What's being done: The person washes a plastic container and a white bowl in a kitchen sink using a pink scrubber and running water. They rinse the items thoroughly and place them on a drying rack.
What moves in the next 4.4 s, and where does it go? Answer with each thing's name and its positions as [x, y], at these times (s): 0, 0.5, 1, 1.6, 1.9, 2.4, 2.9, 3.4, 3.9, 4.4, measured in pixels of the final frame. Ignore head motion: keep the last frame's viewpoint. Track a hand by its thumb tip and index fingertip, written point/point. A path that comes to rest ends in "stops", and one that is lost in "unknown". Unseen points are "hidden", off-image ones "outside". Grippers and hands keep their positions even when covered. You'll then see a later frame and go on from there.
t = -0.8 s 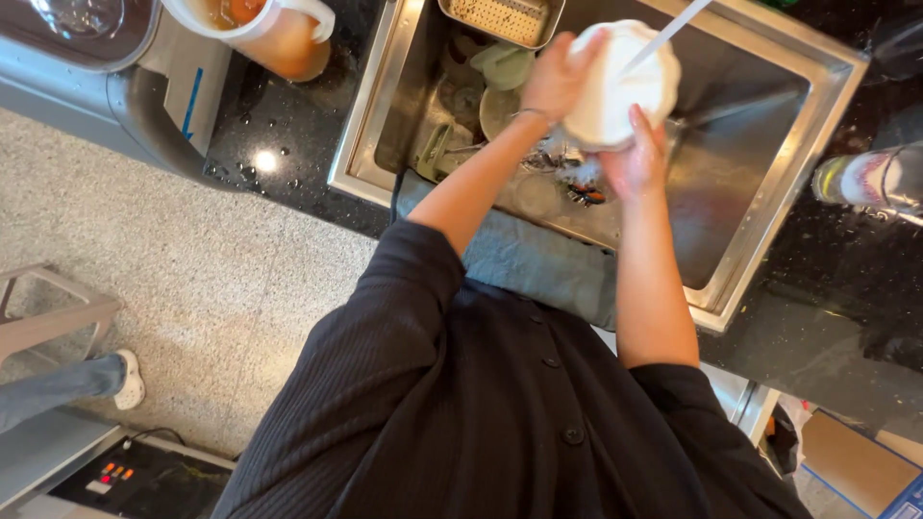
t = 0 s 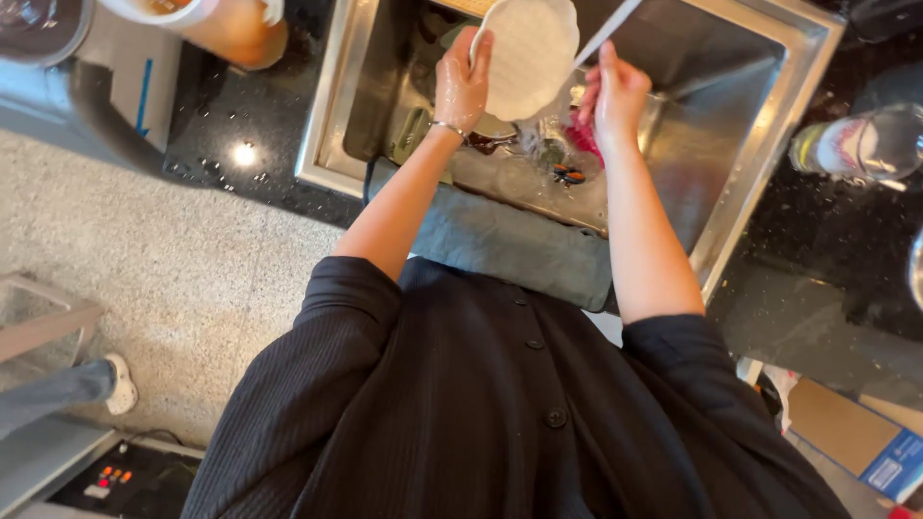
white scalloped bowl: [525, 55] [451, 47] [400, 61] [420, 61] [381, 80] [447, 42] [559, 13] [633, 47] [529, 11] [579, 34]
left hand: [489, 35]/[490, 43] [405, 41]/[410, 64] [357, 56]/[367, 68] [381, 52]/[390, 66] [340, 77]/[354, 83] [417, 67]/[422, 65] outside outside outside outside/[582, 1]
right hand: [613, 45]/[594, 75] [535, 17]/[520, 15] outside/[516, 8] outside/[472, 16] [431, 25]/[398, 47] [458, 6]/[452, 2] [582, 15]/outside [660, 53]/[658, 53] outside [597, 50]/[595, 30]

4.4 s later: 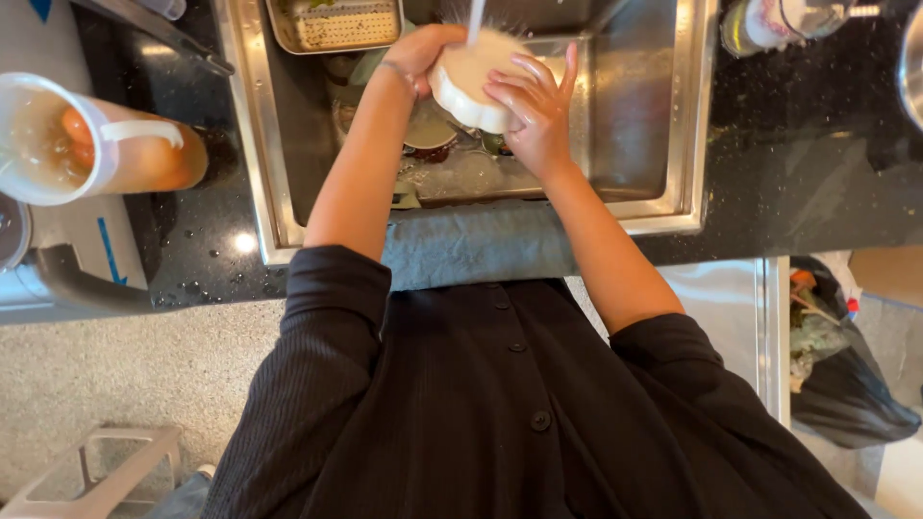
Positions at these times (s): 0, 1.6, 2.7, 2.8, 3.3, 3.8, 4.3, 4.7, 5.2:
white scalloped bowl: [480, 79] [584, 43] [524, 85] [514, 77] [448, 76] outside outside outside outside
right hand: [500, 96]/[488, 84] [589, 50]/[602, 28] [569, 78]/[570, 57] [564, 73]/[565, 54] [492, 93]/[493, 49] [19, 248]/outside outside outside [440, 50]/[434, 71]

